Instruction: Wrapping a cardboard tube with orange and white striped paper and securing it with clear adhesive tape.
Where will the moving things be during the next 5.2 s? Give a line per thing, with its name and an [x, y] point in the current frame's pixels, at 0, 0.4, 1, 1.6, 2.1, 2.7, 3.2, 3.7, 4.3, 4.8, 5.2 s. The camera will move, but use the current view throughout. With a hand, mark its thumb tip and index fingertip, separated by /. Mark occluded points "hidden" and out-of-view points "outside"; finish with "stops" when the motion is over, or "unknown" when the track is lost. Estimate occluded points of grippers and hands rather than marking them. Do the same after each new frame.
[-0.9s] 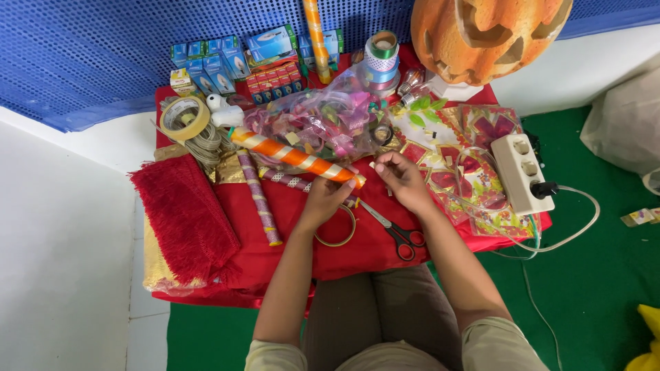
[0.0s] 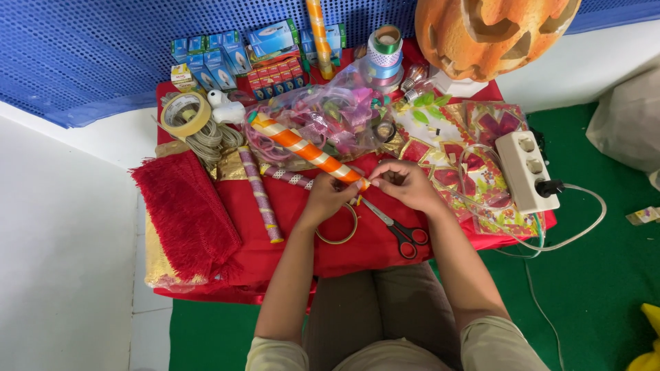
orange and white striped tube: [308, 151] [311, 150] [313, 149] [313, 149] [321, 146] [338, 136] [368, 138] [366, 155] [325, 226] [281, 286] [293, 284]
left hand: [363, 186]/[360, 183] [362, 187]/[361, 180] [364, 186]/[363, 181] [363, 191]/[363, 174] [366, 197]/[366, 173] [368, 197]/[366, 179] [388, 201]/[370, 195] [347, 182]/[337, 159] [327, 235]/[330, 228] [282, 288]/[284, 277] [293, 285]/[294, 272]
right hand: [375, 186]/[375, 182] [372, 187]/[371, 183] [370, 184]/[368, 177] [372, 184]/[370, 174] [369, 187]/[370, 181] [368, 190]/[367, 183] [369, 181]/[370, 165] [376, 190]/[368, 180] [345, 260]/[335, 249] [365, 223]/[357, 210] [373, 217]/[368, 206]

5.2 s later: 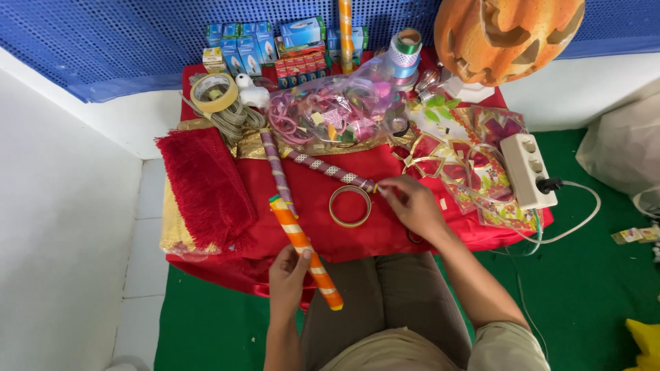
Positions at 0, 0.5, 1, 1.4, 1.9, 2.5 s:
orange and white striped tube: [306, 254] [304, 253] [328, 253] [342, 251] [333, 242] [354, 243]
red bow with gold trim: [418, 158] [418, 158] [414, 157] [414, 196] [403, 230] [392, 237]
left hand: [307, 254]/[308, 244] [308, 256]/[307, 249] [337, 259]/[330, 248] [350, 259]/[342, 248] [344, 250]/[335, 240] [362, 255]/[354, 240]
right hand: [387, 194]/[382, 184] [438, 173]/[434, 158] [425, 172]/[418, 157] [431, 201]/[426, 191] [414, 239]/[423, 223] [411, 232]/[403, 223]

